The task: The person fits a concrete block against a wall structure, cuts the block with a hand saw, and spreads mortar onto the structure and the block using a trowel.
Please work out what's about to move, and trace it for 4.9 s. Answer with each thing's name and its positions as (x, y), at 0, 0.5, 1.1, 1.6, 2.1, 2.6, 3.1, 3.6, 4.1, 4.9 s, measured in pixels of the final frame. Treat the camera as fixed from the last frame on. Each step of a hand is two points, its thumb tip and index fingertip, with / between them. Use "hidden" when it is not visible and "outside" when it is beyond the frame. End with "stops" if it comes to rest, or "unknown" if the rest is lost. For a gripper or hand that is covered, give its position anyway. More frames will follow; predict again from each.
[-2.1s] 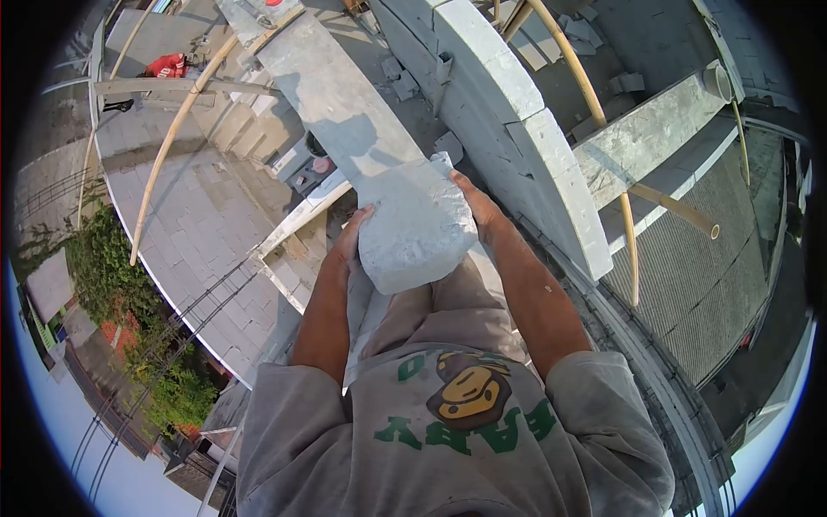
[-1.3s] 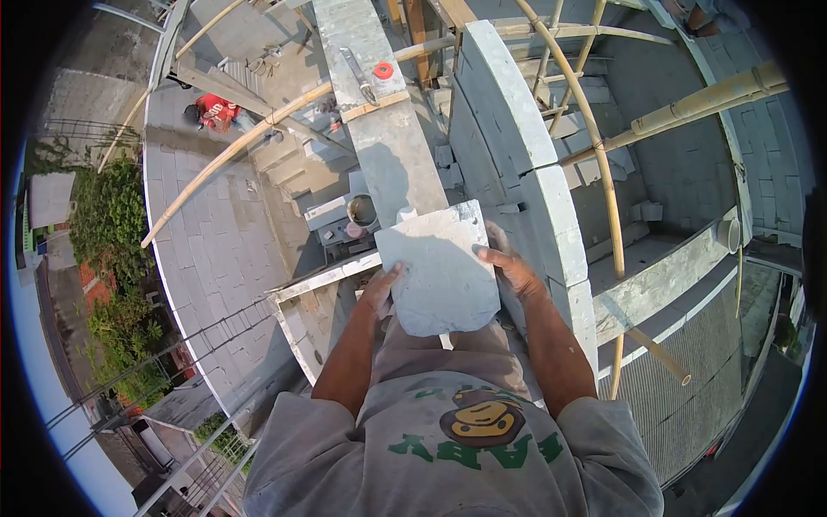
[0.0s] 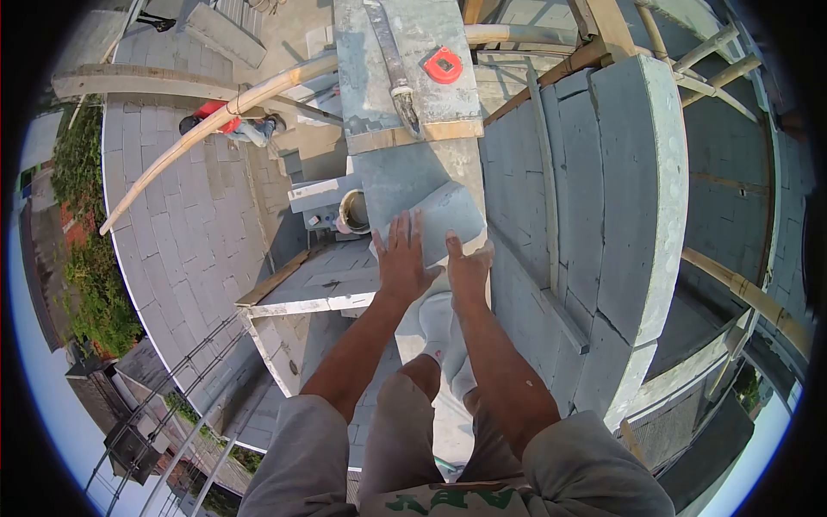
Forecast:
light gray concrete block: (434, 225) (431, 230) (432, 230) (469, 256) stops
long-bladed hand saw: (394, 67) (389, 58) (532, 191) (522, 247) (521, 226) (550, 231) (557, 223) (559, 220) (529, 221) (560, 208)
left hand: (437, 269)/(416, 214) (458, 250)/(420, 209) (454, 254)/(428, 201) (476, 276)/(474, 230) stops
right hand: (446, 236)/(487, 240) (391, 111)/(409, 88) (522, 267)/(532, 257) (523, 291)/(521, 293) (529, 281)/(518, 275) (550, 291)/(531, 296) (556, 295)/(529, 293) (553, 294)/(530, 288) (534, 284)/(519, 284) (558, 285)/(532, 276)

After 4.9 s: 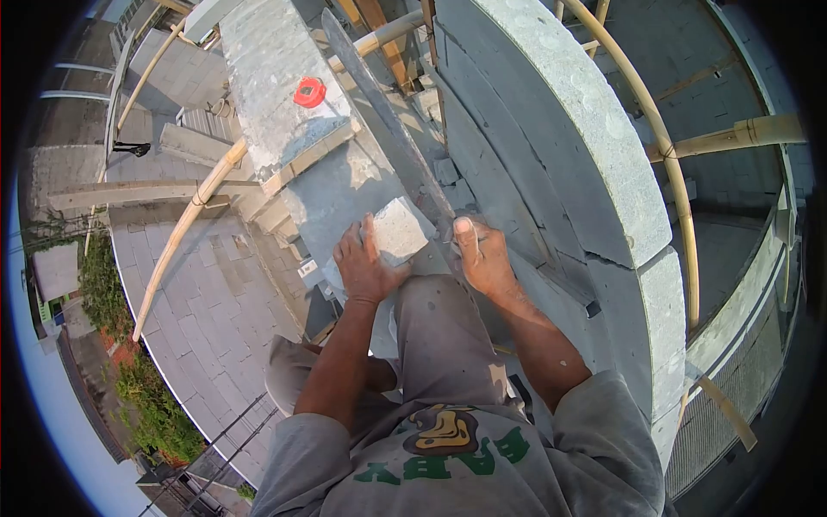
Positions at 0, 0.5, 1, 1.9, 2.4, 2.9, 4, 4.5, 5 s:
long-bladed hand saw: (398, 136) (394, 167) (398, 202) (406, 191) (412, 197) (410, 194) (414, 156) (402, 178) (415, 198)
right hand: (454, 223)/(446, 235) (451, 243)/(451, 251) (451, 246)/(457, 259) (454, 244)/(461, 262) (455, 243)/(466, 255) (455, 244)/(465, 259) (463, 231)/(456, 248) (454, 234)/(455, 255) (454, 248)/(466, 265)

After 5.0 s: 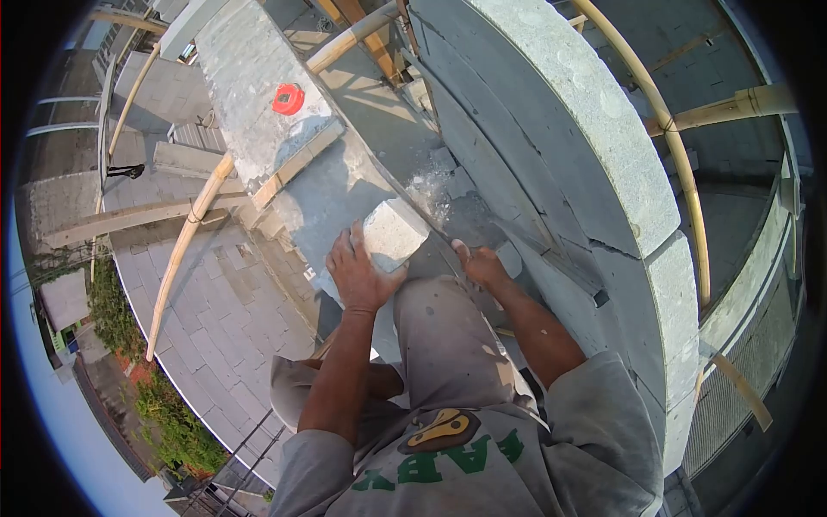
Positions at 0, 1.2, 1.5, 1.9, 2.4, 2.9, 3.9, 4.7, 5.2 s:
light gray concrete block: (380, 242) (377, 246) (379, 245) (380, 246) (399, 272) (415, 283) (378, 262) (378, 270) (378, 271)
long-bladed hand saw: (407, 196) (387, 162) (452, 215) (416, 189) (421, 188) (459, 213) (409, 159) (402, 209) (413, 212)
left hand: (401, 267)/(357, 222) (400, 268)/(355, 222) (400, 269)/(356, 225) (401, 264)/(356, 222) (382, 256)/(368, 256) (353, 264)/(370, 269) (332, 269)/(311, 264) (428, 275)/(380, 228) (427, 274)/(380, 229)
right hand: (451, 245)/(466, 261) (443, 228)/(445, 234) (484, 269)/(493, 283) (446, 241)/(467, 265) (445, 236)/(459, 263) (462, 267)/(476, 277) (418, 219)/(426, 212) (451, 282)/(458, 276) (457, 282)/(463, 276)

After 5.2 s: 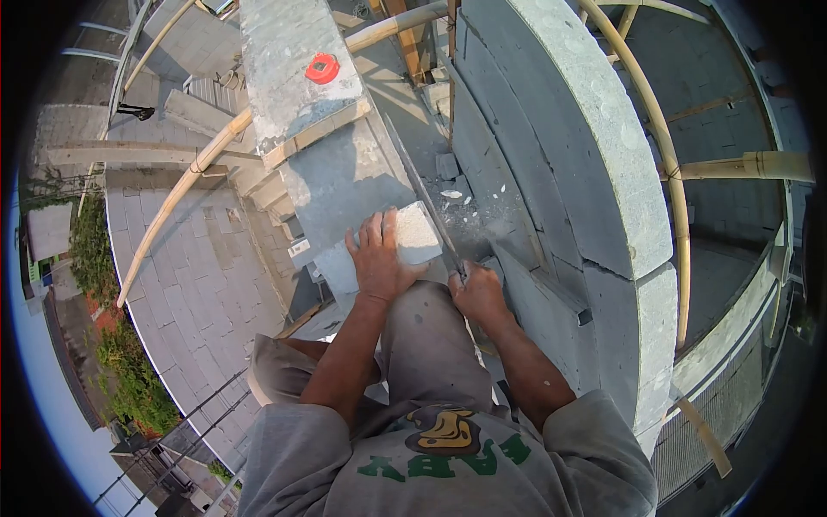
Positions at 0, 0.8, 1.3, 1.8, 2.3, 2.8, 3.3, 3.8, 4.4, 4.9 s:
long-bladed hand saw: (424, 200) (429, 199) (423, 194) (417, 183) (422, 173) (430, 166) (423, 190) (460, 222) (463, 221) (368, 177)
right hand: (454, 275)/(459, 271) (457, 272)/(463, 265) (452, 269)/(460, 262) (449, 250)/(451, 242) (451, 245)/(455, 239) (452, 246)/(455, 238) (458, 265)/(462, 252) (468, 282)/(474, 280) (473, 277)/(483, 275) (416, 187)/(411, 172)

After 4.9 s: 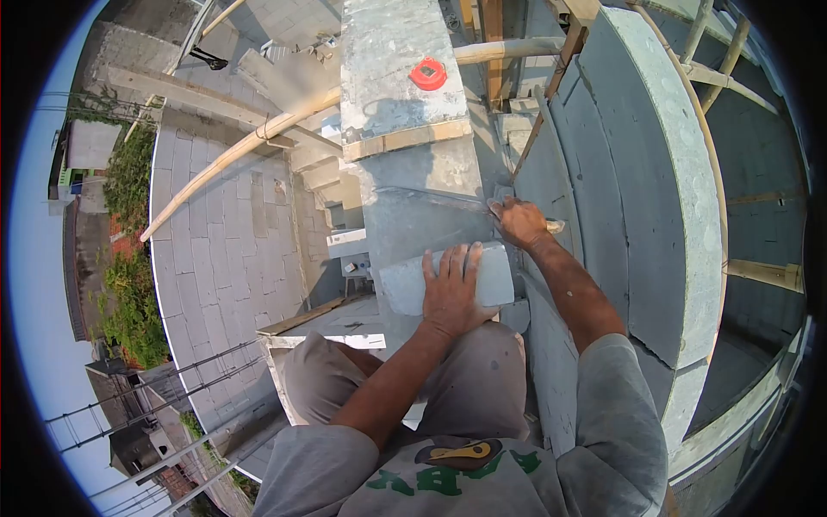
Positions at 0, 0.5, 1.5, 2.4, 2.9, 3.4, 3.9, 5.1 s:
light gray concrete block: (447, 279) (448, 280) (479, 312) outside outside outside outside outside
long-bladed hand saw: (452, 200) (430, 199) (430, 199) hidden hidden hidden hidden hidden
left hand: (497, 304)/(477, 246) (496, 306)/(476, 246) (492, 293)/(438, 247) outside outside outside outside outside
right hand: (496, 224)/(494, 207) (507, 208)/(522, 197) outside/(478, 516) outside outside outside outside outside

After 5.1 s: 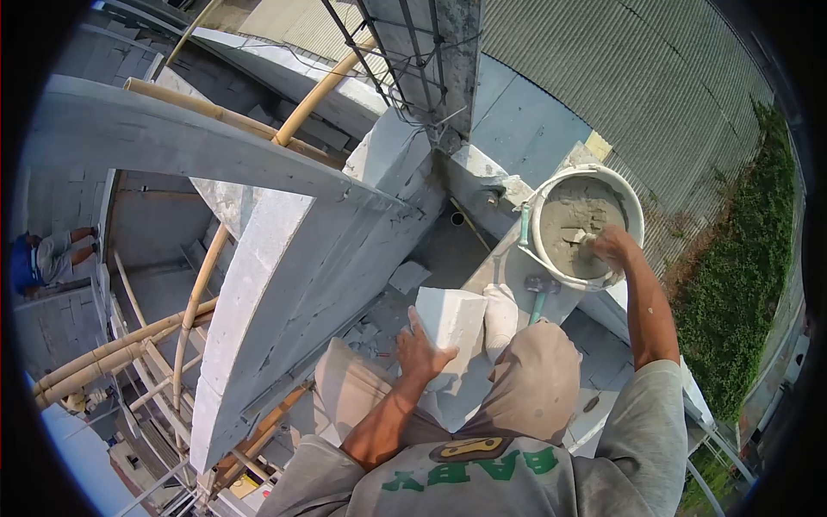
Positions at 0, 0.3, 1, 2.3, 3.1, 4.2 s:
wooden-handled trowel: (579, 237) (587, 237) (600, 257) (396, 165) (398, 135) (392, 159)
right hand: (588, 242)/(601, 245) (607, 251)/(615, 240) (628, 279)/(637, 269) (425, 196)/(431, 185) (407, 150)/(413, 169) (412, 174)/(423, 167)

